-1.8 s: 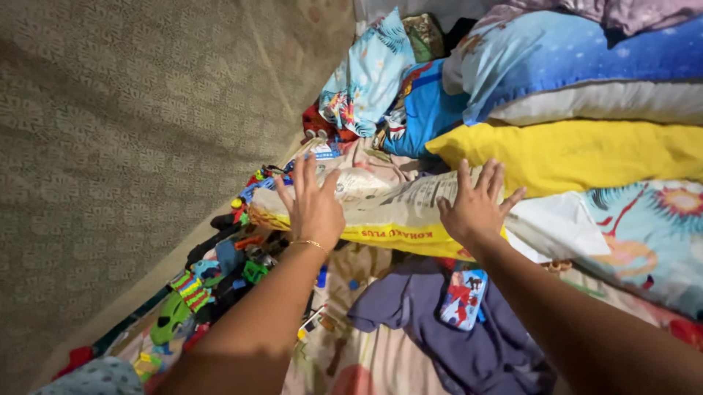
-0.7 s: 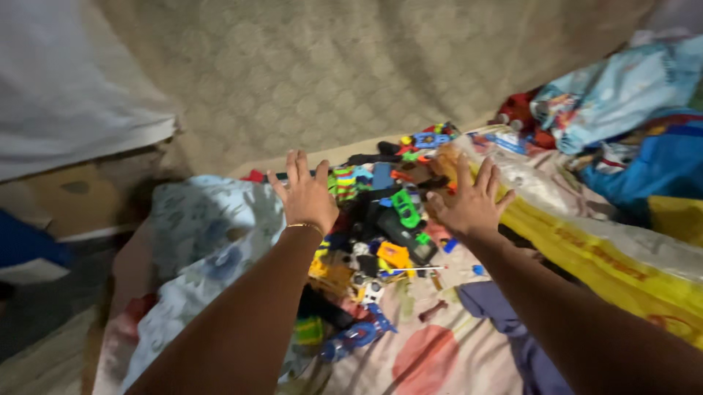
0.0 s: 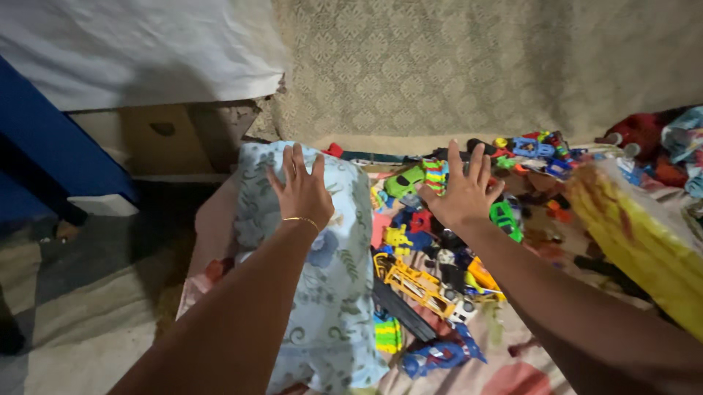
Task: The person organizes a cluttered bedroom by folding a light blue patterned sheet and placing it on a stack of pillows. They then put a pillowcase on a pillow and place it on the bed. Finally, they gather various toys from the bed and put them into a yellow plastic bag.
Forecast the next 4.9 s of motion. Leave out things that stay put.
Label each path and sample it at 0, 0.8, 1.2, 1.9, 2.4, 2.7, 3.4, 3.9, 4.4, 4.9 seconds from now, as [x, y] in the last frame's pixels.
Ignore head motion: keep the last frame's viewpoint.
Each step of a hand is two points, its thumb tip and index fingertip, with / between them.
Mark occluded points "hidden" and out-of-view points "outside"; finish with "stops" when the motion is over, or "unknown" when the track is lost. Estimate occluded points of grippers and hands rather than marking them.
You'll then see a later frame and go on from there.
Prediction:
light blue floral pillow with pillowcase: [313, 269] [302, 260] [324, 273] [388, 250] [525, 256] [621, 313] outside outside outside outside
left hand: [320, 192]/[317, 156] [322, 222]/[309, 202] [330, 239]/[332, 218] [409, 170]/[413, 175] [558, 158]/[555, 161] [688, 190]/[688, 192] outside outside outside outside
right hand: [419, 190]/[455, 142] [389, 217]/[416, 179] [401, 228]/[431, 192] [450, 218]/[487, 190] [597, 253]/[673, 253] outside outside outside outside outside

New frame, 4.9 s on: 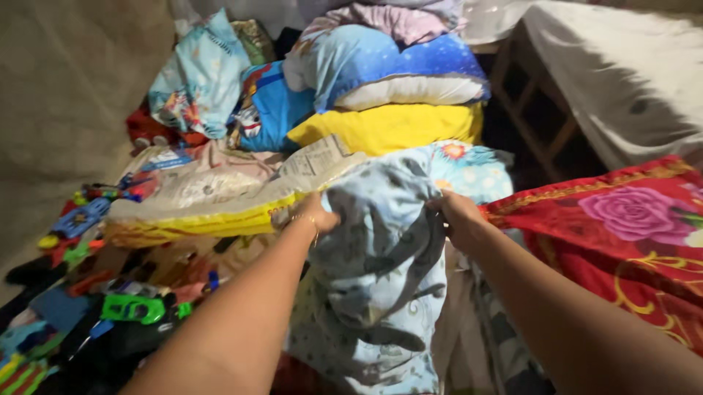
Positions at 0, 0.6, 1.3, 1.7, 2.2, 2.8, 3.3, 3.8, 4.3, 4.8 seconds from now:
light blue floral pillow with pillowcase: [373, 269] [372, 269] [377, 277] [385, 282] [375, 262] [382, 275] stops
left hand: [338, 219]/[317, 193] [369, 159]/[361, 149] [351, 221]/[348, 221] [361, 222]/[353, 209] [312, 140]/[313, 133] [351, 172]/[341, 177] [337, 165]/[325, 164] [340, 175]/[322, 181] [348, 222]/[328, 218] [359, 183]/[354, 191]
right hand: [432, 201]/[430, 199] [398, 193]/[413, 159] [464, 163]/[452, 158] [459, 160]/[455, 168] [432, 199]/[441, 200] [465, 185]/[467, 203] [468, 236]/[471, 221] [483, 241]/[494, 234] [525, 197]/[529, 200] [516, 191]/[520, 180]

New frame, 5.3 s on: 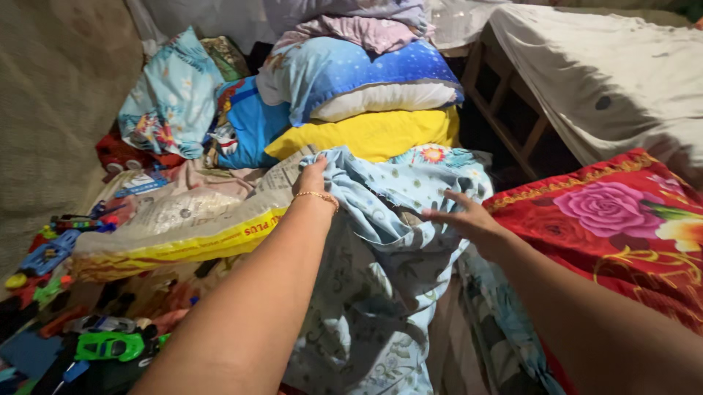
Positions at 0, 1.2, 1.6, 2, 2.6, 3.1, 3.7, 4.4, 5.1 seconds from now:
light blue floral pillow with pillowcase: [373, 280] [376, 270] [384, 287] [396, 280] [408, 284] [403, 283] [370, 276] [335, 265] [377, 264]
left hand: [321, 153]/[325, 160] [338, 158]/[337, 160] [388, 168]/[388, 163] [370, 208]/[360, 189] [372, 243]/[371, 228] [367, 242]/[369, 222] [325, 262]/[314, 234] [294, 229]/[294, 216] [355, 218]/[352, 208]
right hand: [428, 216]/[444, 193] [427, 170]/[425, 147] [390, 200]/[397, 190] [448, 168]/[446, 170] [485, 169]/[499, 161] [419, 246]/[402, 208] [371, 203]/[364, 181] [427, 201]/[426, 180] [498, 239]/[506, 220]

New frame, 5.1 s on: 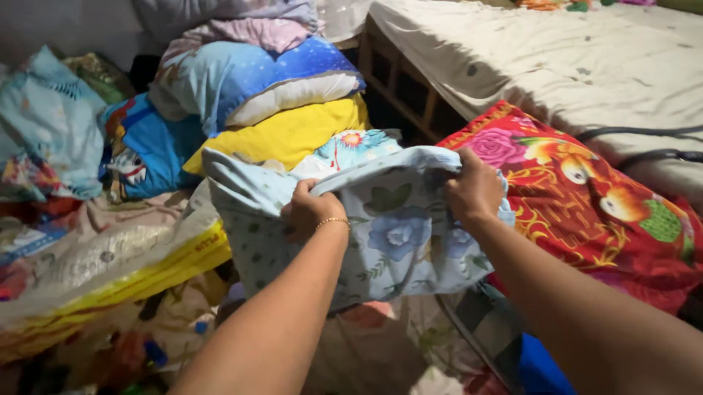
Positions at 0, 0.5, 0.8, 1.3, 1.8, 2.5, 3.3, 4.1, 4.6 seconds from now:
light blue floral pillow with pillowcase: [357, 230] [410, 222] [433, 230] [443, 256] [403, 272] [371, 363] [522, 323] [649, 318] [648, 317]
left hand: [322, 196]/[318, 187] [380, 187]/[380, 172] [406, 193]/[402, 180] [404, 229]/[396, 218] [363, 239]/[360, 239] [294, 314]/[293, 304] [434, 253]/[432, 255] [596, 237]/[595, 218] [569, 284]/[535, 221]
right hand: [451, 175]/[453, 158] [529, 180]/[527, 162] [542, 191]/[540, 173] [526, 192]/[524, 173] [484, 186]/[473, 181] [509, 268]/[503, 252] [683, 228]/[687, 230] [669, 280]/[686, 225] [619, 257]/[617, 227]

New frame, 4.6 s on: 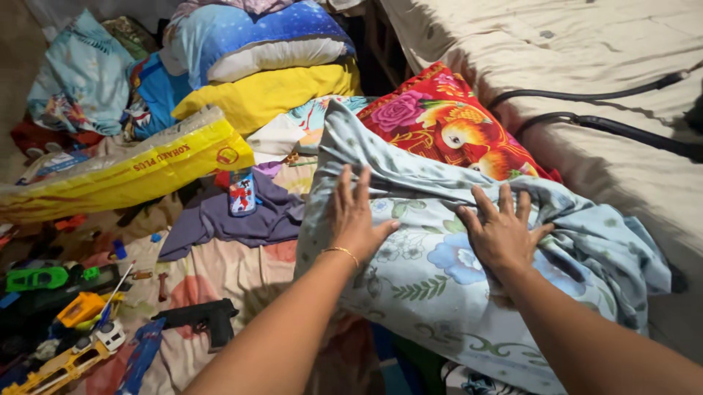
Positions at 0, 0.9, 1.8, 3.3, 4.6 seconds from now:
light blue floral pillow with pillowcase: [461, 263] [476, 258] [469, 260] [551, 311] [550, 344]
left hand: [398, 225]/[365, 164] [346, 248]/[318, 228] [337, 240]/[325, 227] [425, 196]/[421, 197] [400, 236]/[384, 181]
right hand: [459, 212]/[475, 189] [473, 217]/[502, 185] [454, 272]/[516, 217] [639, 275]/[688, 249] [516, 222]/[565, 205]

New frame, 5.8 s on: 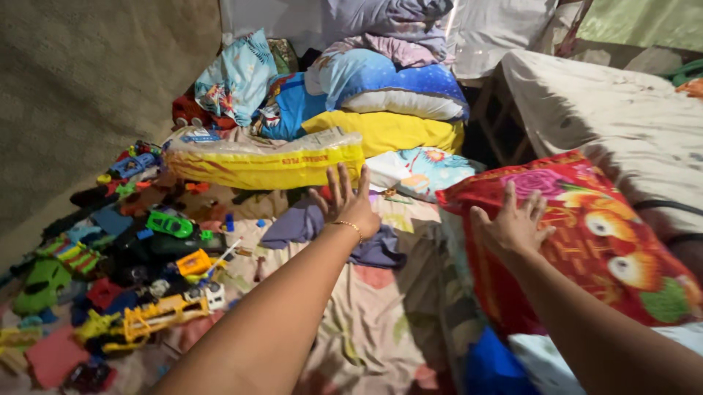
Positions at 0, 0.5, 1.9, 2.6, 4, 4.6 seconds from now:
left hand: [376, 216]/[361, 164] [302, 201]/[284, 159] [295, 178]/[277, 138] [351, 165]/[335, 126] [374, 146]/[362, 112] [334, 140]/[325, 109]
right hand: [472, 210]/[512, 182] [387, 202]/[417, 172] [371, 189]/[397, 160] unknown

